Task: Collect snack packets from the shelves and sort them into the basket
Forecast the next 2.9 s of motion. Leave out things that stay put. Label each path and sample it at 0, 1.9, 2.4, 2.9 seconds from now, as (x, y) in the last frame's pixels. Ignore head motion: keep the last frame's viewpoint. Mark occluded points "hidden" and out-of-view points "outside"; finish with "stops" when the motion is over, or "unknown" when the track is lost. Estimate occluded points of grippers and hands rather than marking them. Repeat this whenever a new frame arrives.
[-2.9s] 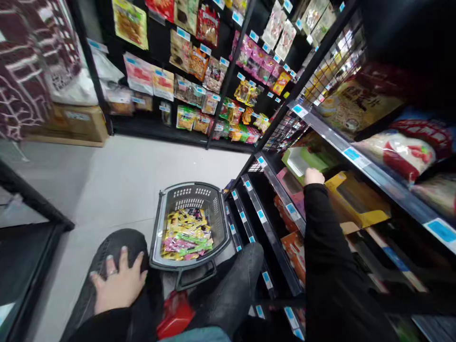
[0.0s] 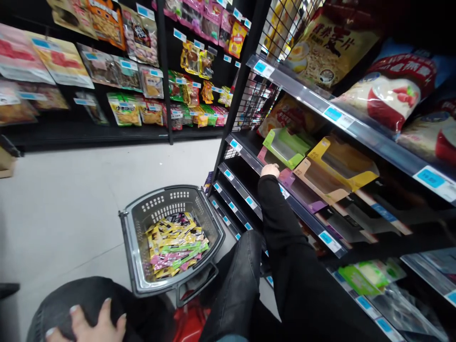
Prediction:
green and white carton of snack packets: (370, 277) hidden hidden outside

